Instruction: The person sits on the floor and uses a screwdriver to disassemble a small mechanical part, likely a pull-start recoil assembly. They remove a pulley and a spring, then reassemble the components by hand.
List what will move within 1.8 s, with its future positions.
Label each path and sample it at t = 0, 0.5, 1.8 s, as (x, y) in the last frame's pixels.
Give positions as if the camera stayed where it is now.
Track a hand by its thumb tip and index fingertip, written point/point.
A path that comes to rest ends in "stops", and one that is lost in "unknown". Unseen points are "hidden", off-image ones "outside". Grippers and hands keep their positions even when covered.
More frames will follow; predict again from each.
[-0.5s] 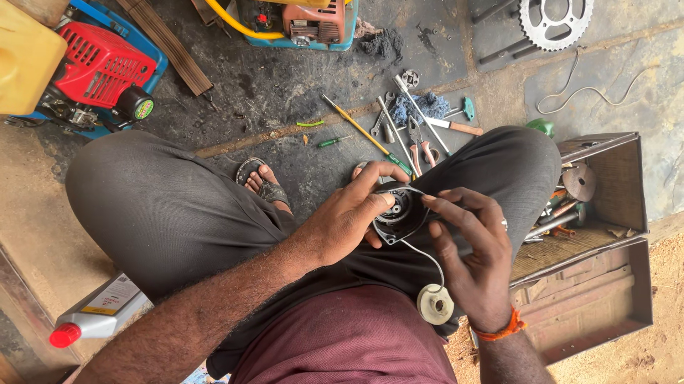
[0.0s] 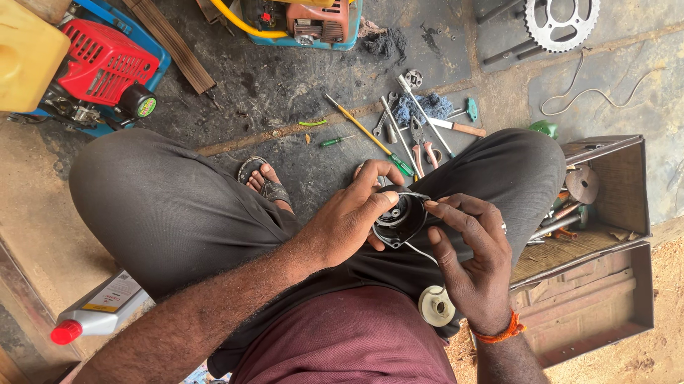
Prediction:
black recoil starter housing: (398, 215) (389, 213) (373, 194)
cream plastic pulley: (436, 306) (436, 306) (395, 236)
left hand: (388, 196)/(397, 180) (379, 184)/(385, 183) (357, 168)/(378, 178)
right hand: (427, 233)/(432, 206) (441, 318)/(438, 266) (431, 214)/(422, 214)

